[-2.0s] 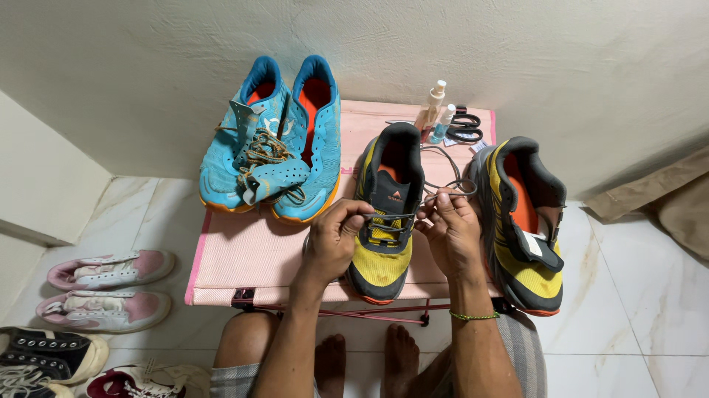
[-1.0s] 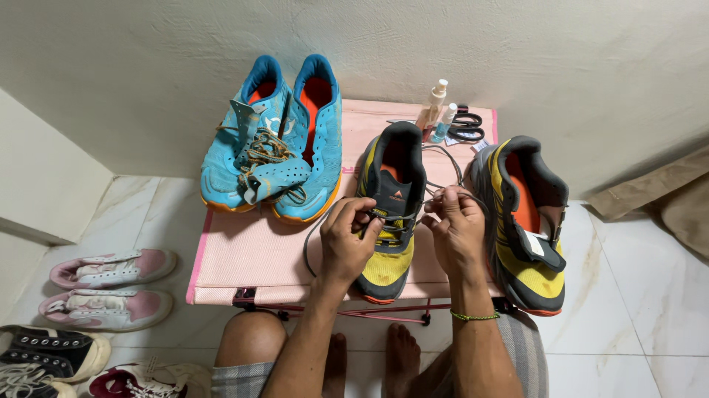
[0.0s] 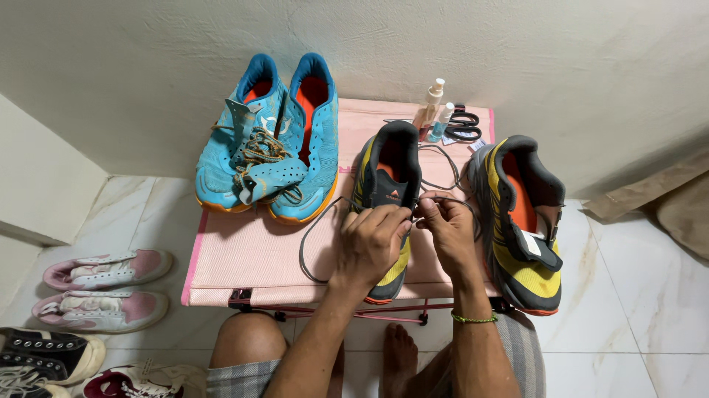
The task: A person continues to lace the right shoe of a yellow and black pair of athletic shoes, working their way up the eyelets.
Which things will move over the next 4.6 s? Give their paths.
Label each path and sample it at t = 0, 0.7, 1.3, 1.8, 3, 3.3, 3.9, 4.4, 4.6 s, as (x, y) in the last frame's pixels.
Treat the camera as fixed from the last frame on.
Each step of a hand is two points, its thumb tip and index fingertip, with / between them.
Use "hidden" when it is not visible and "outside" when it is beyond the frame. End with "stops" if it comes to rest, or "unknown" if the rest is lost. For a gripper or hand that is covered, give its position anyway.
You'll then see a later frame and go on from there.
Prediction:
left hand: (411, 221)/(410, 210) (406, 214)/(405, 208) (401, 206)/(396, 215) (401, 210)/(397, 219) (398, 223)/(400, 217) (402, 220)/(402, 217) (404, 216)/(400, 219) stops
right hand: (424, 200)/(421, 196) (417, 198)/(417, 199) (415, 198)/(416, 205) (426, 187)/(421, 214) (431, 208)/(419, 202) (423, 208)/(420, 209) (421, 207)/(423, 210) stops

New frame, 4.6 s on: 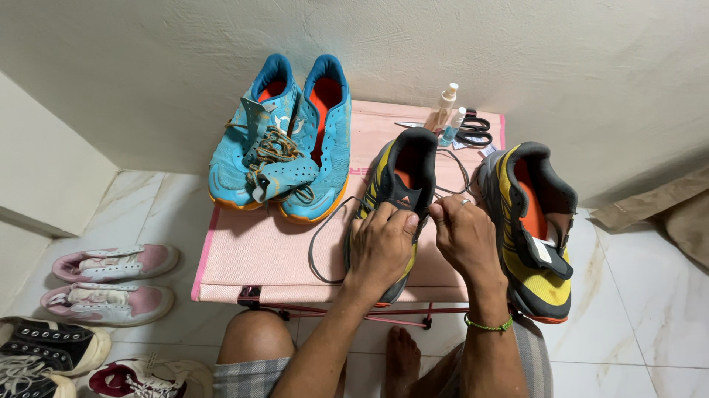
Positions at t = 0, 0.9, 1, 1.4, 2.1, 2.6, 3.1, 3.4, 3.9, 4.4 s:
left hand: (415, 218)/(410, 224) (404, 227)/(412, 215) (395, 227)/(404, 209) (398, 224)/(393, 221) (359, 211)/(364, 211) (387, 218)/(395, 209) (378, 229)/(377, 197) (399, 227)/(389, 218) (405, 222)/(412, 215) (399, 215)/(423, 211)
right hand: (430, 205)/(436, 214) (436, 207)/(433, 211) (438, 210)/(435, 206) (430, 210)/(430, 209) (445, 207)/(441, 208) (430, 212)/(434, 203) (434, 209)/(432, 205) (438, 206)/(434, 205) (430, 213)/(434, 202) (436, 205)/(432, 206)

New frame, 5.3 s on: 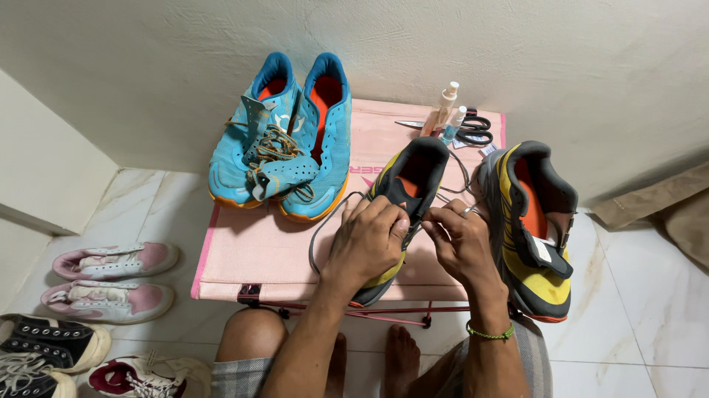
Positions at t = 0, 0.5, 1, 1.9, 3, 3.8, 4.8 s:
dark grey shoelace: (422, 222) (422, 224) (423, 222) (427, 219) (432, 215) (426, 217) (406, 227)
left hand: (409, 219)/(404, 221) (412, 231)/(409, 228) (415, 228)/(408, 226) (397, 222)/(404, 217) (391, 228)/(404, 208) (366, 210)/(373, 205) (411, 244)/(405, 232)
right hand: (423, 219)/(425, 225) (427, 219)/(427, 228) (429, 218)/(426, 227) (444, 200)/(440, 209) (457, 200)/(452, 201) (459, 203)/(454, 193) (433, 224)/(401, 243)

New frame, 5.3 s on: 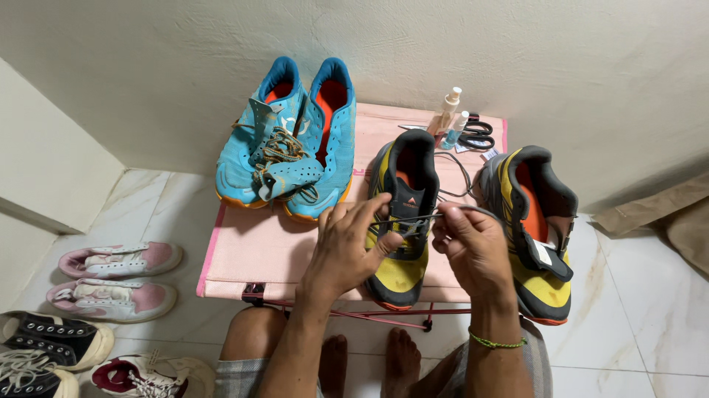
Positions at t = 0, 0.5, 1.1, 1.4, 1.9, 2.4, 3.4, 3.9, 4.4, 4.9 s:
dark grey shoelace: (428, 217) (425, 232) (437, 204) (419, 224) (439, 207) stops
left hand: (403, 237)/(388, 195) (386, 218)/(392, 207) (388, 212)/(384, 211) (401, 217)/(401, 204) (397, 214)/(407, 198) (396, 212)/(406, 197) (395, 216)/(398, 219) (391, 213)/(399, 213) stops
right hand: (451, 209)/(439, 205) (484, 200)/(471, 190) (416, 220)/(414, 214) (423, 229)/(419, 220) (412, 226)/(415, 226) (409, 228)/(413, 228) (402, 233)/(404, 228) (401, 231)/(403, 224) (407, 232)/(410, 214) (392, 225)/(395, 220)

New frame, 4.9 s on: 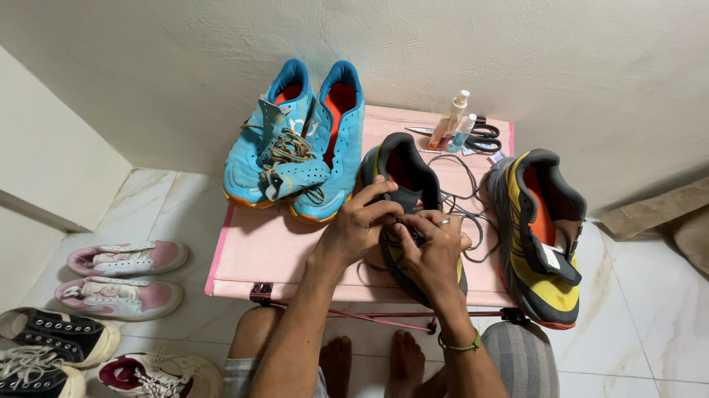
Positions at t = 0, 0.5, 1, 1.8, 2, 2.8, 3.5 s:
yellow and black athletic shoe: (411, 219) (411, 218) (412, 219) (411, 219) (410, 219) (432, 221) (397, 257)
dark grey shoelace: (449, 207) (449, 206) (451, 207) (450, 206) (449, 206) (451, 225) (449, 207)
left hand: (398, 215)/(404, 214) (400, 217)/(402, 216) (393, 218)/(397, 219) (387, 221)/(394, 214) (389, 218)/(393, 215) (410, 220)/(439, 226) (432, 233)/(442, 230)
right hand: (399, 227)/(402, 221) (399, 226)/(403, 220) (402, 229)/(404, 223) (399, 229)/(401, 222) (408, 236)/(407, 216) (451, 233)/(446, 233) (432, 238)/(431, 238)

